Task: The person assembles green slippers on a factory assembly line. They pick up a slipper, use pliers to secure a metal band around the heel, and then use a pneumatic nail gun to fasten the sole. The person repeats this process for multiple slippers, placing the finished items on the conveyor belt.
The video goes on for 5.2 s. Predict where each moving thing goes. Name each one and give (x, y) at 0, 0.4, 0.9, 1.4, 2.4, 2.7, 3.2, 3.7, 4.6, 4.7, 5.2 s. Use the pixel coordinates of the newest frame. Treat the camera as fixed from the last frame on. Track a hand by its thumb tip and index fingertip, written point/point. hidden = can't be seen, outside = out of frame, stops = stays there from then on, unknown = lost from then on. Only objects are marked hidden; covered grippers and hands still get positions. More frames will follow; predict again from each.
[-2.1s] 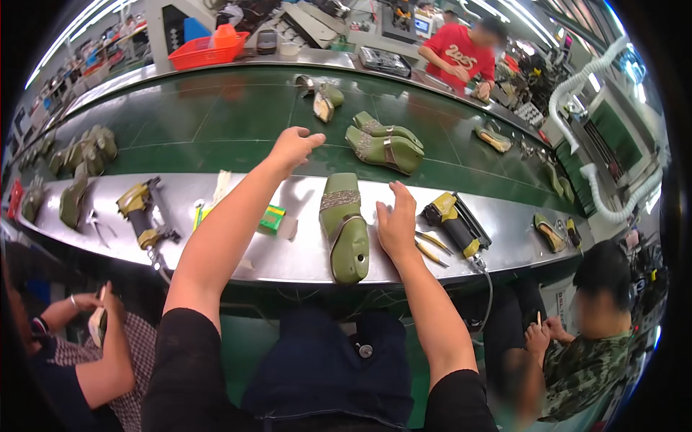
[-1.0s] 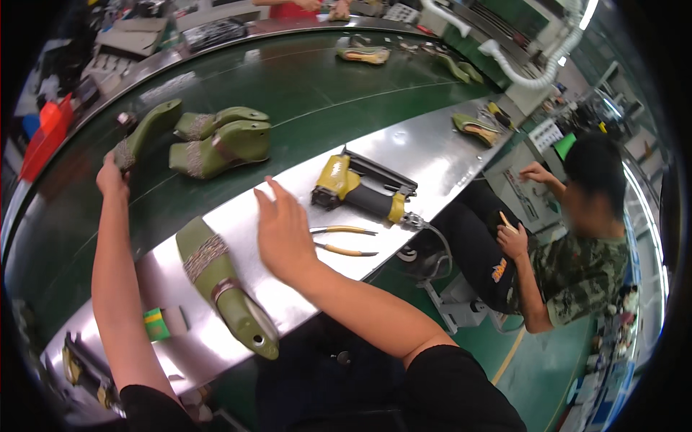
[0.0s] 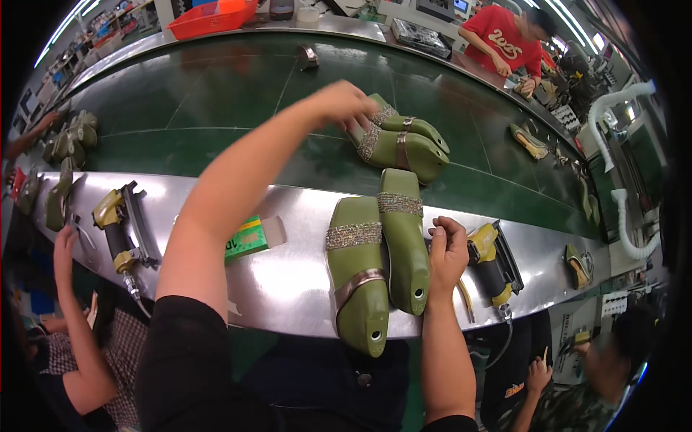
green shoe last with glitter band and white insole: (403, 238) (403, 238) (403, 238) (403, 238) (412, 229) (384, 261) (388, 288) (383, 276) (354, 403) (355, 400) (353, 397)
metallic heel strap: (309, 57) (303, 54) (308, 60) (345, 102) (300, 343) (398, 317) (385, 329) (378, 301) (373, 371) (374, 368) (373, 364)
left hand: (381, 108)/(370, 118) (311, 66)/(310, 59) (310, 55)/(306, 49) (315, 71)/(319, 60) (245, 335)/(252, 309) (370, 306)/(390, 293) (383, 294)/(396, 281) (393, 311)/(401, 280) (367, 400)/(368, 396) (368, 397)/(369, 395) (365, 364)/(370, 363)
right hand: (440, 228)/(438, 221) (437, 235)/(436, 229) (439, 237)/(436, 232) (456, 233)/(456, 226) (408, 265)/(445, 238) (388, 315)/(414, 284) (394, 364)/(403, 365) (372, 324)/(408, 278) (378, 384)/(373, 381) (378, 381)/(372, 378) (384, 373)/(381, 362)

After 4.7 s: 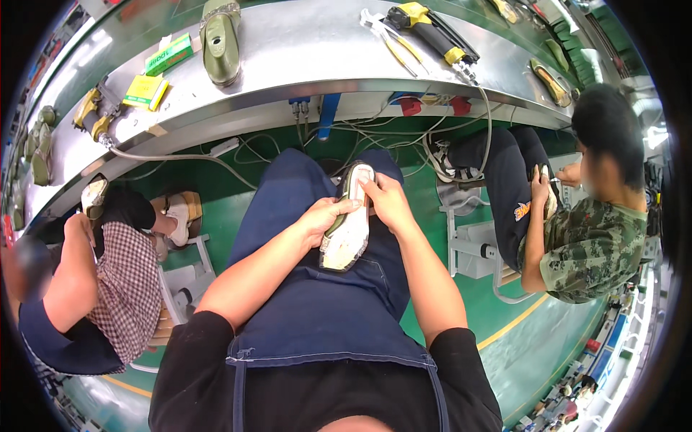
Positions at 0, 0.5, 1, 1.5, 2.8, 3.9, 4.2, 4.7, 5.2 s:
metallic heel strap: (354, 167) (353, 169) (359, 168) (362, 168) (352, 175) (364, 172) (363, 170) (365, 173) (368, 174)
yellow-handled pliers: (391, 40) (391, 40) (391, 40) (391, 40) (391, 40) (391, 40) (389, 51) (391, 215) (385, 214)
left hand: (357, 204)/(361, 209) (344, 168)/(351, 171) (357, 172)/(359, 164) (356, 175)/(358, 163) (361, 214)/(353, 198) (362, 224)/(357, 211) (362, 221)/(355, 209) stops
right hand: (361, 179)/(357, 184) (367, 171)/(363, 169) (368, 174)/(367, 171) (371, 176)/(371, 166) (358, 194)/(353, 197) (394, 74)/(409, 51) (400, 77)/(405, 63) (408, 236)/(406, 219) (403, 236)/(404, 219)

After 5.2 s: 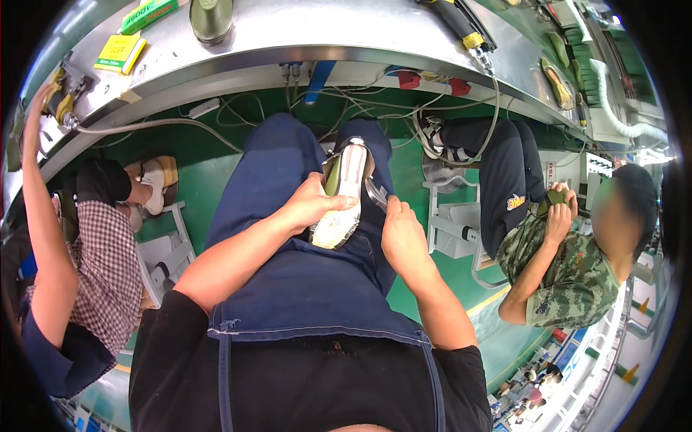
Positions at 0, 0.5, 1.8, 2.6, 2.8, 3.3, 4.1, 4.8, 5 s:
yellow-handled pliers: (377, 195) (379, 196) (373, 197) (376, 168) (363, 169) (363, 185) (366, 180) (371, 182) (371, 184)
left hand: (353, 200)/(338, 185) (353, 202)/(334, 183) (355, 173)/(338, 194) (359, 179)/(331, 190) (360, 182)/(332, 192) (354, 204)/(344, 183) (349, 200)/(335, 165) (361, 129)/(375, 147) (361, 130)/(375, 149)
right hand: (393, 220)/(395, 201) (393, 218)/(394, 208) (393, 214)/(397, 199) (389, 196)/(385, 159) (377, 190)/(373, 147) (370, 201)/(369, 162) (385, 195)/(385, 189) (389, 201)/(384, 193) (391, 201)/(384, 191)

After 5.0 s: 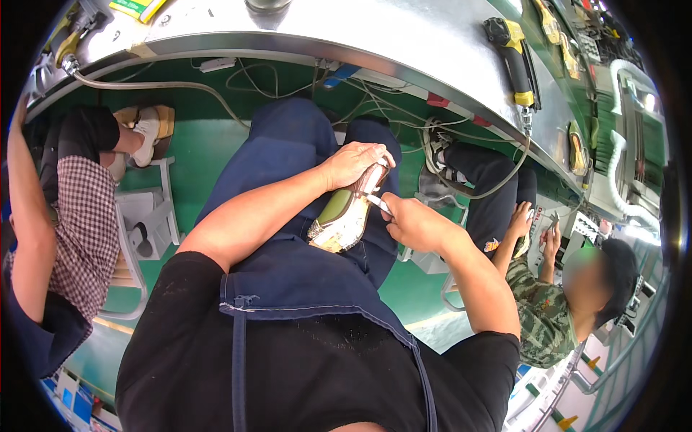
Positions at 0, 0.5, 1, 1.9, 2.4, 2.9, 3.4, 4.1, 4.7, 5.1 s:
metallic heel strap: (371, 177) (371, 177) (372, 177) (371, 180) (372, 179) (368, 172) (365, 171) (352, 167) (352, 175) (355, 174)
yellow-handled pliers: (379, 204) (380, 200) (378, 202) (379, 205) (380, 206) (379, 208) (369, 210) (531, 89) hidden hidden
yellow and black pneumatic nail gun: (512, 59) (512, 59) (512, 59) (512, 59) (512, 59) (512, 59) (512, 59) (512, 59) (519, 132) (401, 238)
left hand: (384, 145)/(391, 167) (386, 145)/(392, 166) (385, 145)/(391, 167) (386, 146)/(391, 168) (386, 146)/(393, 167) (359, 178)/(352, 170) (361, 185)/(357, 182) (346, 194)/(341, 189) (347, 200)/(337, 196) (351, 199)/(341, 194)
right hand: (395, 226)/(390, 214) (400, 221)/(393, 211) (389, 222)/(393, 215) (392, 219)/(393, 210) (398, 223)/(396, 211) (402, 221)/(397, 213) (389, 228)/(391, 224) (524, 112)/(536, 99) (504, 156)/(511, 129) (407, 269)/(403, 245)

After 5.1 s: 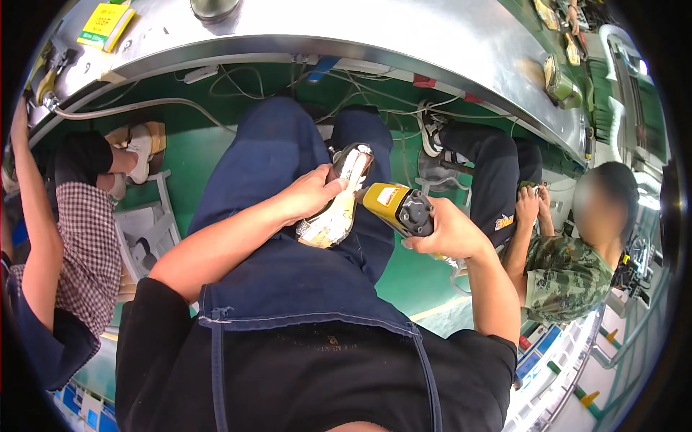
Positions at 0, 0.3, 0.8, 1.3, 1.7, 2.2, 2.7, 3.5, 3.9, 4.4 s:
yellow-handled pliers: hidden hidden hidden hidden hidden (433, 92) (380, 179) (380, 174) (389, 159) (387, 142)
yellow and black pneumatic nail gun: (402, 213) (403, 207) (390, 188) (387, 194) (499, 69) (468, 25) stops
left hand: (345, 180)/(335, 179) (346, 178)/(337, 177) (349, 186)/(339, 176) (348, 203)/(338, 175) (347, 186)/(350, 183) (335, 152)/(351, 171) (336, 148)/(355, 171) (342, 149)/(354, 174) (357, 159)/(345, 172) (347, 167)/(333, 155)
right hand: (413, 242)/(405, 218) (413, 237)/(406, 216) (400, 227)/(401, 211) (402, 229)/(400, 208) (474, 96)/(491, 75) (425, 112)/(427, 100) (379, 188)/(381, 192) (374, 178)/(394, 198) (389, 172)/(392, 147) (379, 157)/(384, 135)

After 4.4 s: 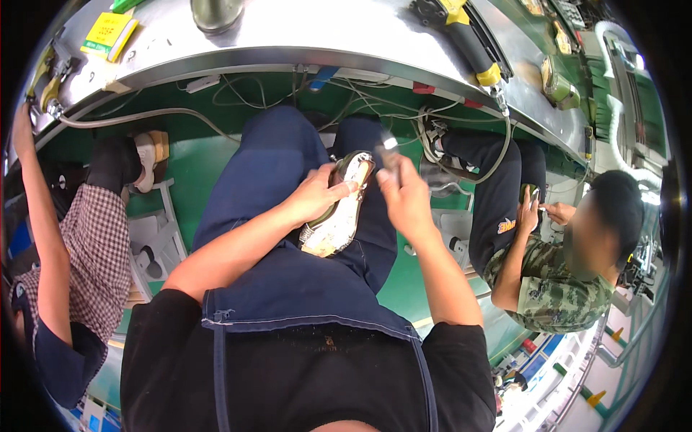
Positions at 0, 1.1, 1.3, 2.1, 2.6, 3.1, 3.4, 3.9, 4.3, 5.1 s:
green shoe last with glitter band and white insole: (337, 205) (339, 203) (339, 203) (363, 174) (336, 210) (335, 221) (328, 240) (302, 200) (328, 224) (338, 229)
metallic heel strap: (348, 162) (355, 155) (344, 165) (366, 181) (341, 212) (335, 239) (328, 279) (314, 240) (330, 236) (341, 233)
yellow-handled pliers: (388, 157) (388, 159) (385, 174) (397, 191) (369, 214) (378, 237) (417, 178) outside (432, 56) (432, 56)
left hand: (350, 180)/(337, 167) (352, 165)/(350, 145) (353, 206)/(343, 181) (348, 227)/(318, 151) (346, 242)/(336, 167) (345, 252)/(337, 179) (346, 256)/(337, 197) (331, 230)/(298, 150) (349, 250)/(327, 173) (348, 252)/(331, 180)
right hand: (380, 172)/(385, 150) (366, 161)/(373, 165) (382, 156)/(374, 165) (361, 191)/(410, 157) (358, 216)/(366, 201) (349, 235)/(362, 216) (391, 168)/(402, 168) (366, 11)/outside (345, 252)/(327, 170) (362, 229)/(335, 194)

